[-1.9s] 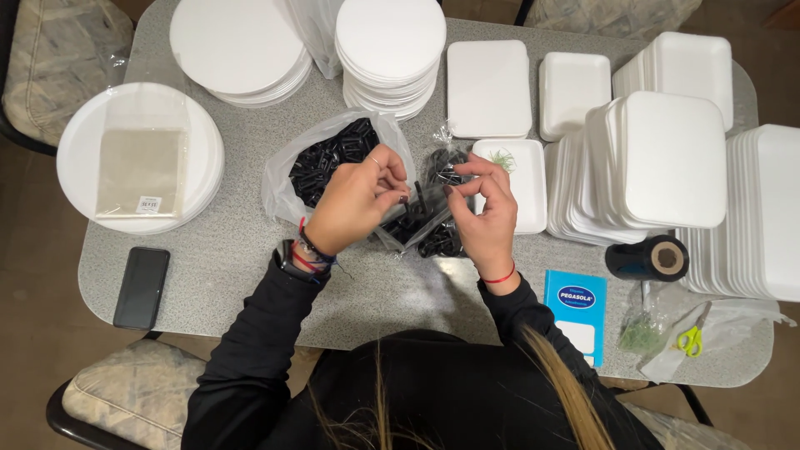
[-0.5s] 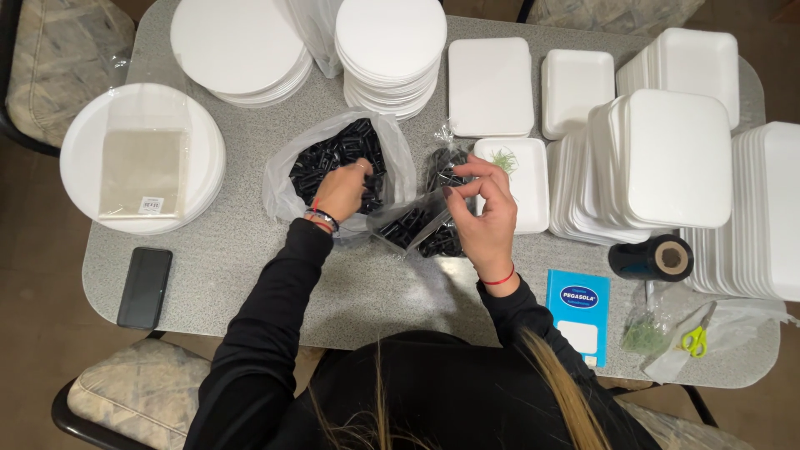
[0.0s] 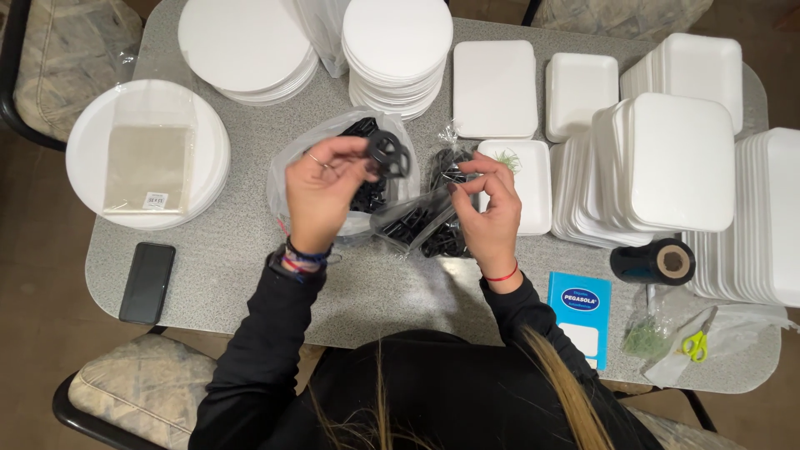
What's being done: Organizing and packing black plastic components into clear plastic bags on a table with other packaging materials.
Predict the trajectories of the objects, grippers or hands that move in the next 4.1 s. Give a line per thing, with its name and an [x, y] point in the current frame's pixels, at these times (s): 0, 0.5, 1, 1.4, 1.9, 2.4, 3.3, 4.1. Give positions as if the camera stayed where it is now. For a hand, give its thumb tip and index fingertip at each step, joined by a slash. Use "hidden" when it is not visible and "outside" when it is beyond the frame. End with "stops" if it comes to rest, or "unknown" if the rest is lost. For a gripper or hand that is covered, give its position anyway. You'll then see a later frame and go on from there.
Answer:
round black plastic component: [389, 154] [422, 206] [422, 207] hidden hidden hidden hidden hidden
left hand: [364, 161]/[362, 141] [414, 210]/[417, 197] [412, 204]/[414, 195] [414, 208]/[416, 194] [413, 210]/[414, 206] [380, 199]/[387, 172] [355, 152]/[355, 147] [349, 157]/[349, 155]

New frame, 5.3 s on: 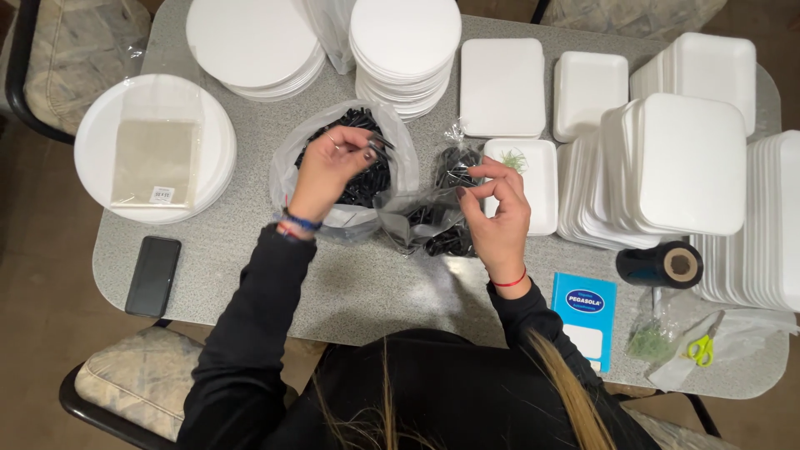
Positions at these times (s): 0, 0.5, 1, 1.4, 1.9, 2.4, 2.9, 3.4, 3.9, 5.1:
round black plastic component: hidden hidden hidden hidden hidden [342, 149] [373, 152] hidden hidden hidden
left hand: [371, 157]/[363, 147] [431, 197]/[429, 185] [395, 172]/[416, 158] [368, 159]/[373, 151] [360, 160]/[356, 128] [348, 158]/[342, 150] [373, 167]/[379, 160] [415, 204]/[429, 194] [354, 150]/[367, 136] [420, 199]/[434, 190]

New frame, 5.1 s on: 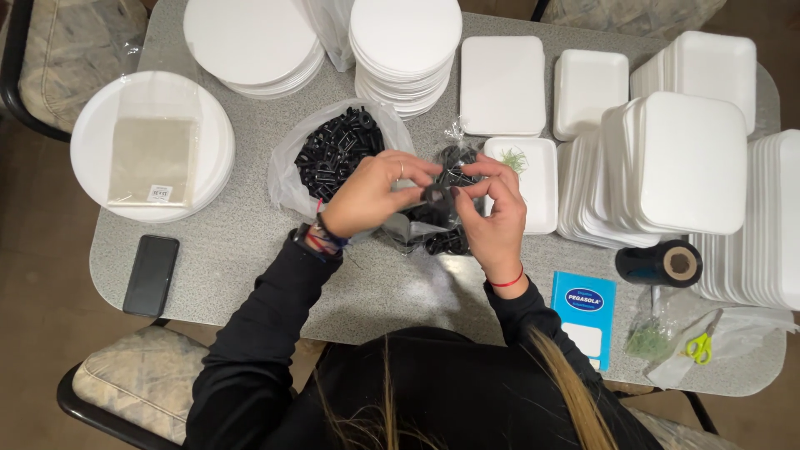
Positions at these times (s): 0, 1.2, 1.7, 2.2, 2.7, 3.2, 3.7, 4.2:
left hand: [419, 196]/[432, 186] [355, 134]/[368, 128] [361, 130]/[362, 113] [375, 154]/[383, 150] [429, 190]/[430, 183] [392, 153]/[399, 144] [383, 152]/[379, 129] [365, 164]/[350, 158]

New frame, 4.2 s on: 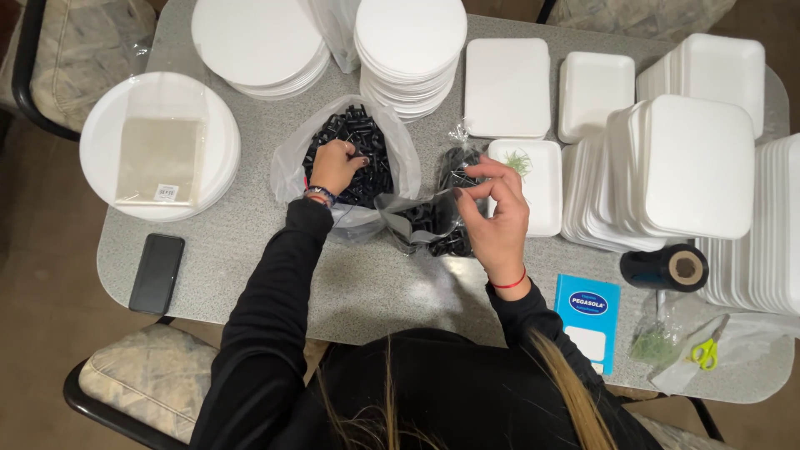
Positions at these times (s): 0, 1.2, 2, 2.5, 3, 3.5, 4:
left hand: [366, 163]/[352, 157] [409, 175]/[413, 167] [364, 141]/[363, 139] [429, 197]/[429, 190] [379, 133]/[386, 129] [376, 163]/[374, 158] [336, 150]/[342, 141]

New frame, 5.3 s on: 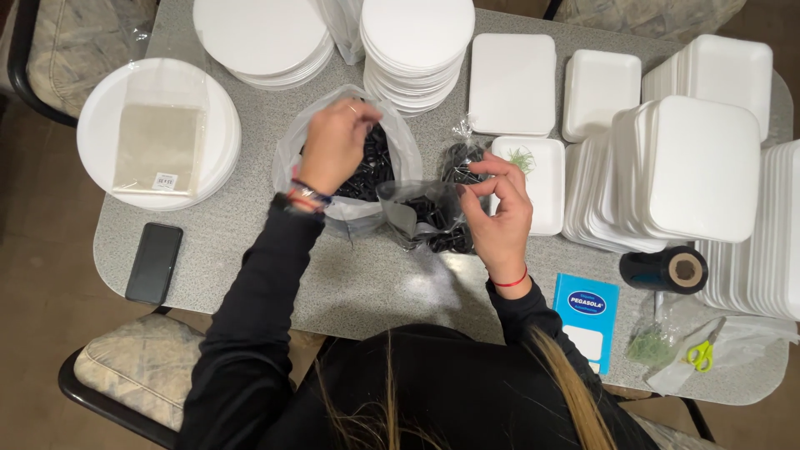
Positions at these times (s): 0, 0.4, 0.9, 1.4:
round black plastic component: hidden hidden [361, 149] [344, 129]
left hand: [369, 129]/[382, 123] [379, 156]/[378, 147] [348, 136]/[350, 132] [336, 133]/[335, 120]

